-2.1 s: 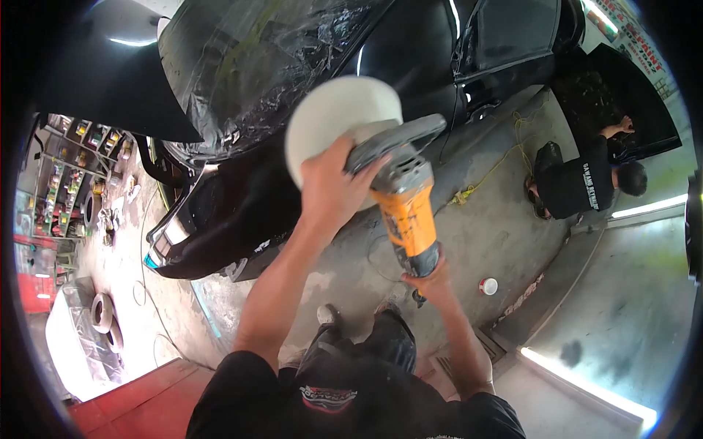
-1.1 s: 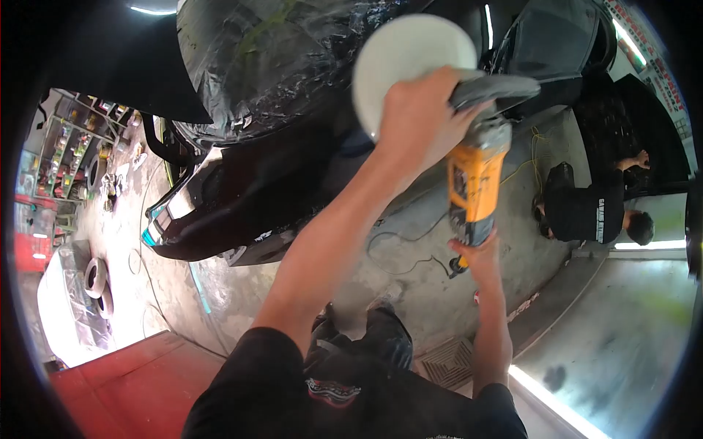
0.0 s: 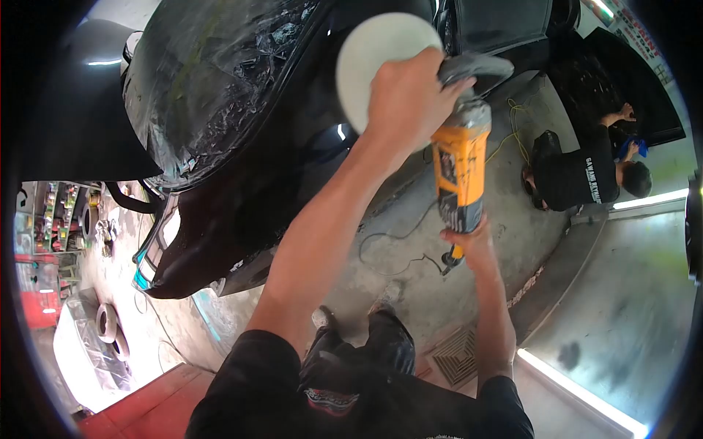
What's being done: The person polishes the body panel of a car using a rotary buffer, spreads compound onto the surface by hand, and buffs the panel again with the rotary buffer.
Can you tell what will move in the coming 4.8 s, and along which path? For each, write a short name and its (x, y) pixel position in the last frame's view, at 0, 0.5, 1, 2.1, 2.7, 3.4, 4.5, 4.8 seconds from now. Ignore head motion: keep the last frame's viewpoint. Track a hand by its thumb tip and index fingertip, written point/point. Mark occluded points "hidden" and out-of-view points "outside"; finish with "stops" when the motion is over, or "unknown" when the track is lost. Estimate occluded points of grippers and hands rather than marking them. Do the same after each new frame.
orange rotary buffer with white pad: (456, 121) (390, 195) (511, 8) (422, 123) (474, 84) (264, 250) (362, 193) (341, 205)
left hand: (467, 86)/(436, 75) (378, 181)/(354, 184) outside (404, 92)/(375, 95) (465, 47)/(443, 40) (216, 269)/(210, 273) (307, 193)/(289, 193) (283, 213)/(267, 217)
right hand: (443, 234)/(460, 205) (405, 292)/(423, 254) (498, 133)/(508, 103) (446, 241)/(469, 194) (476, 199)/(493, 161) (363, 324)/(365, 280) (407, 285)/(424, 249) (403, 297)/(418, 256)

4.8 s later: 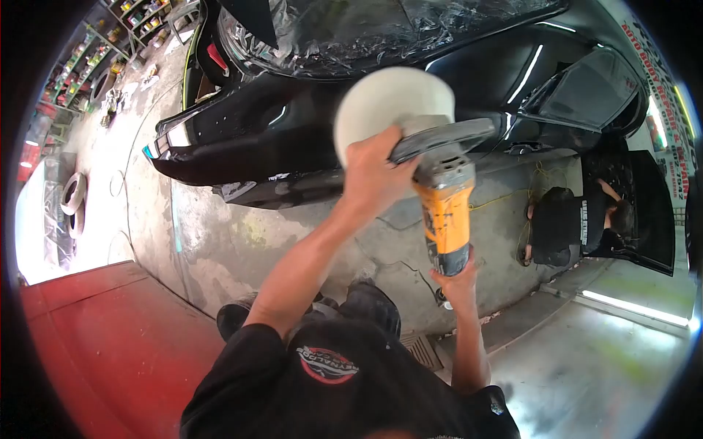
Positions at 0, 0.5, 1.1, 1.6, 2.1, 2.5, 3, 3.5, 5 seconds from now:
orange rotary buffer with white pad: (439, 171) (216, 178) (244, 164) (372, 176) (165, 184) (167, 195) (399, 194) (209, 230) (364, 210)
left hand: (416, 152)/(403, 147) (162, 178)/(160, 177) (182, 158)/(178, 158) (319, 167)/(305, 167) (121, 199)/(125, 202) (124, 207)/(128, 213) (370, 188)/(358, 181) (171, 244)/(162, 246) (343, 215)/(325, 211)
right hand: (432, 271)/(456, 243) (313, 279)/(320, 226) (318, 272)/(337, 223) (420, 295)/(447, 248) (258, 252)/(248, 197) (257, 254)/(257, 205) (395, 292)/(421, 264) (270, 296)/(282, 259) (367, 301)/(389, 271)

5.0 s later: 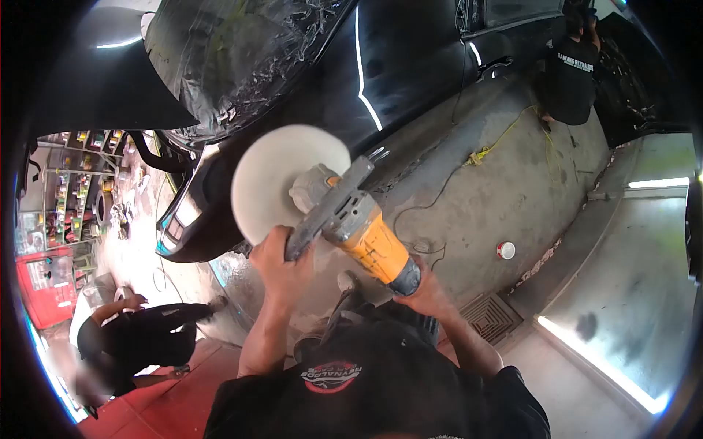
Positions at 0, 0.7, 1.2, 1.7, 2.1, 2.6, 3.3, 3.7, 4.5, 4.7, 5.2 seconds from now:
orange rotary buffer with white pad: (343, 216) (485, 127) (328, 252) (472, 161) (433, 177) (332, 245) (509, 121) (478, 181) (362, 282) (342, 281) (335, 293)
left hand: (313, 235)/(293, 240) (499, 108)/(490, 94) (312, 274)/(302, 274) (484, 147)/(482, 135) (438, 181)/(435, 171) (310, 276)/(304, 276) (525, 112)/(517, 103) (495, 205)/(485, 193) (319, 327)/(302, 331) (287, 335)/(269, 330) (297, 313)/(283, 320)
right hand: (394, 296)/(406, 258) (460, 220)/(467, 202) (354, 322)/(367, 291) (444, 247)/(452, 232) (415, 265)/(427, 246) (367, 316)/(382, 280) (504, 209)/(507, 187) (482, 263)/(486, 236) (428, 336)/(434, 294) (423, 325)/(422, 304) (406, 350)/(398, 317)

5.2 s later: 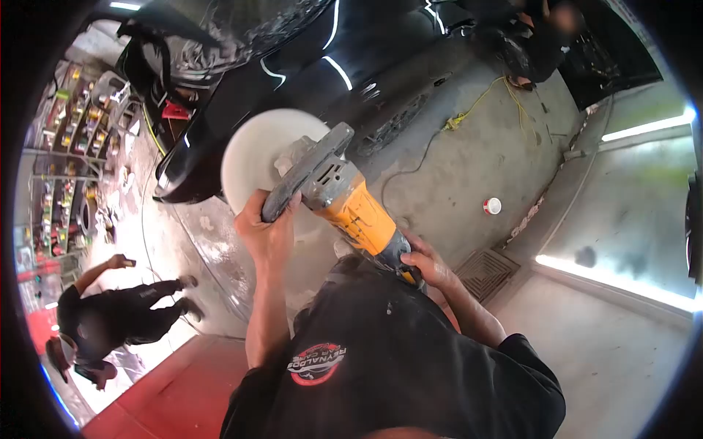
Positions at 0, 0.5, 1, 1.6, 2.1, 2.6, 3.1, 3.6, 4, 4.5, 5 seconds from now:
orange rotary buffer with white pad: (330, 187) (351, 169) (342, 163) (362, 150) (375, 137) (375, 107) (416, 33) outside outside (411, 32) (444, 29)
left hand: (294, 191)/(280, 204) (321, 169)/(305, 179) (310, 171)/(297, 172) (332, 161)/(318, 172) (337, 136)/(325, 148) (353, 98)/(339, 105) (396, 20)/(388, 18) outside unknown
right hand: (404, 257)/(391, 229) (422, 247)/(404, 219) (420, 221)/(409, 201) (425, 238)/(420, 192) (415, 233)/(425, 179) (405, 198)/(421, 161) (453, 115)/(457, 84) (480, 32)/(487, 9) (484, 5)/outside (454, 100)/(455, 71) (470, 110)/(476, 83)

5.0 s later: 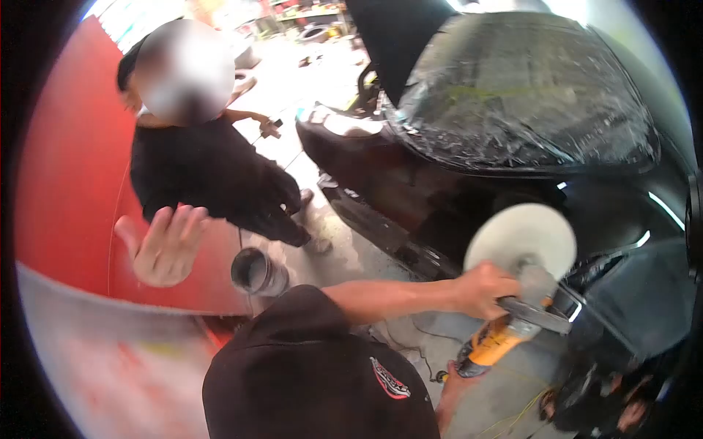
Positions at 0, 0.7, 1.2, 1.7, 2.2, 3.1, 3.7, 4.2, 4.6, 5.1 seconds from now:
orange rotary buffer with white pad: (518, 307) (564, 292) (470, 317) (484, 331) (489, 338) (499, 335) (511, 331) (579, 319) (671, 296) (587, 277)
left hand: (501, 308)/(512, 297) (565, 278)/(561, 274) (458, 307)/(454, 304) (487, 327)/(482, 326) (491, 336)/(486, 334) (497, 329)/(496, 324) (507, 325)/(503, 321) (587, 307)/(585, 301) (693, 273)/(695, 257) (571, 258)/(561, 254)
right hand: (449, 361)/(487, 359) (493, 350)/(531, 345) (420, 365)/(455, 356) (430, 374)/(461, 365) (436, 381)/(464, 373) (441, 378)/(473, 372) (447, 380)/(481, 375) (502, 372)/(535, 365) (590, 357)/(617, 346) (530, 367)/(569, 348)

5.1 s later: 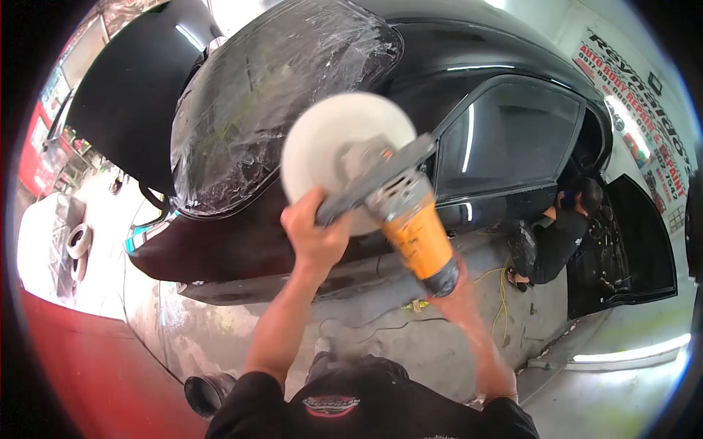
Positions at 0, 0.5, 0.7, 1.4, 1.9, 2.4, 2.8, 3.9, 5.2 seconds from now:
orange rotary buffer with white pad: (393, 198) (453, 145) (504, 93) (491, 27) (429, 159) (307, 274) (198, 278) (278, 293) (144, 267)
left hand: (345, 203)/(329, 210) (425, 117)/(413, 106) (494, 50)/(488, 44) outside (389, 172)/(378, 165) (272, 294)/(269, 300) (168, 292)/(170, 297) (246, 308)/(241, 312) (120, 268)/(120, 271)
right hand: (427, 296)/(448, 254) (458, 267)/(479, 227) (500, 224)/(516, 190) (581, 132)/(574, 84) (499, 266)/(510, 217) (391, 328)/(388, 286) (272, 326)/(265, 285) (350, 358)/(351, 316) (189, 328)/(191, 292)

